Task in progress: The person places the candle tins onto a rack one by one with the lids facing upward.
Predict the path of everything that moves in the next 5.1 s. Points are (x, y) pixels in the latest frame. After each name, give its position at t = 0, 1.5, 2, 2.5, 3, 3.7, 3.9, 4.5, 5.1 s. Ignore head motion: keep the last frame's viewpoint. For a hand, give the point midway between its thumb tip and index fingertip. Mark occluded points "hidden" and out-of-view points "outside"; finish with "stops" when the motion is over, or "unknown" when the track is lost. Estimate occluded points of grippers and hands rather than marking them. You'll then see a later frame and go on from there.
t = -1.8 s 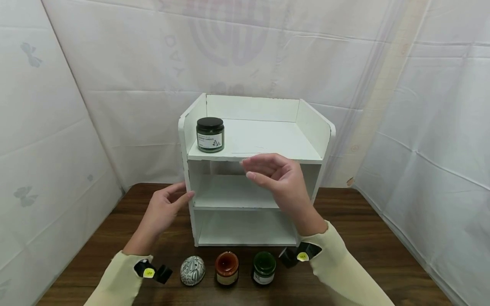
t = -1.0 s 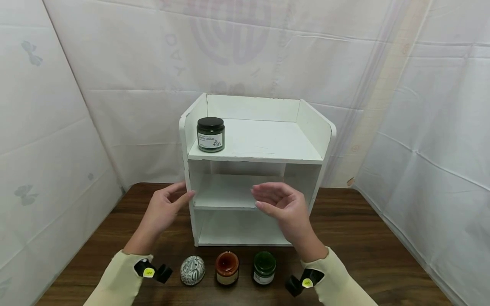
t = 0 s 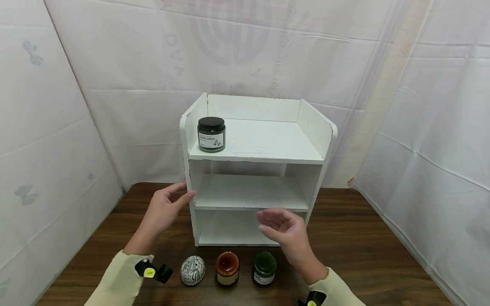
right hand: (255, 222) (260, 252) (257, 259) (256, 263) stops

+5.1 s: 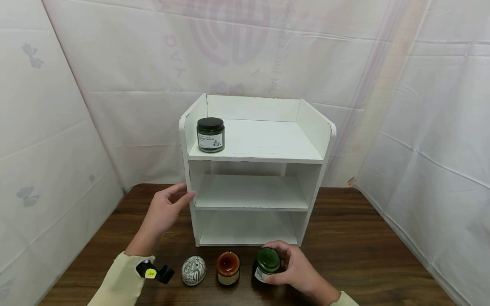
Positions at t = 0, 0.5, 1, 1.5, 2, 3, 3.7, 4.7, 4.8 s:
green glass candle jar with black lid and white label: (266, 265) (267, 263) (267, 262) (267, 262) (265, 263) (268, 260) (268, 260) (270, 256) (270, 256)
right hand: (258, 265) (260, 262) (262, 262) (261, 260) (259, 261) (262, 259) (261, 259) (263, 255) (263, 253)

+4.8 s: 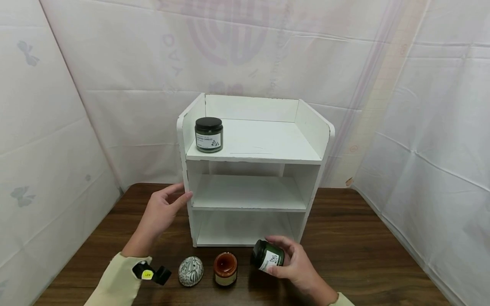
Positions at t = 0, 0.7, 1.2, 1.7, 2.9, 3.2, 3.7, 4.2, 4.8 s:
green glass candle jar with black lid and white label: (268, 257) (268, 257) (268, 254) (269, 252) (267, 252) (267, 251) (265, 248) (264, 242) (265, 233)
right hand: (260, 254) (259, 258) (261, 254) (261, 254) (260, 253) (259, 251) (257, 248) (257, 242) (258, 233)

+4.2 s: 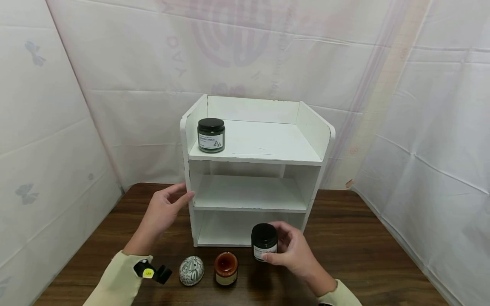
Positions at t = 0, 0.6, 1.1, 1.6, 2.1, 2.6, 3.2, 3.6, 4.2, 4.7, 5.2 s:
green glass candle jar with black lid and white label: (264, 242) (266, 233) (265, 229) (264, 224) (264, 217) (263, 208) (260, 199) (258, 194) (254, 189) (251, 183) (249, 179)
right hand: (257, 242) (258, 233) (258, 228) (257, 224) (257, 217) (255, 208) (253, 198) (250, 193) (247, 188) (244, 183) (241, 178)

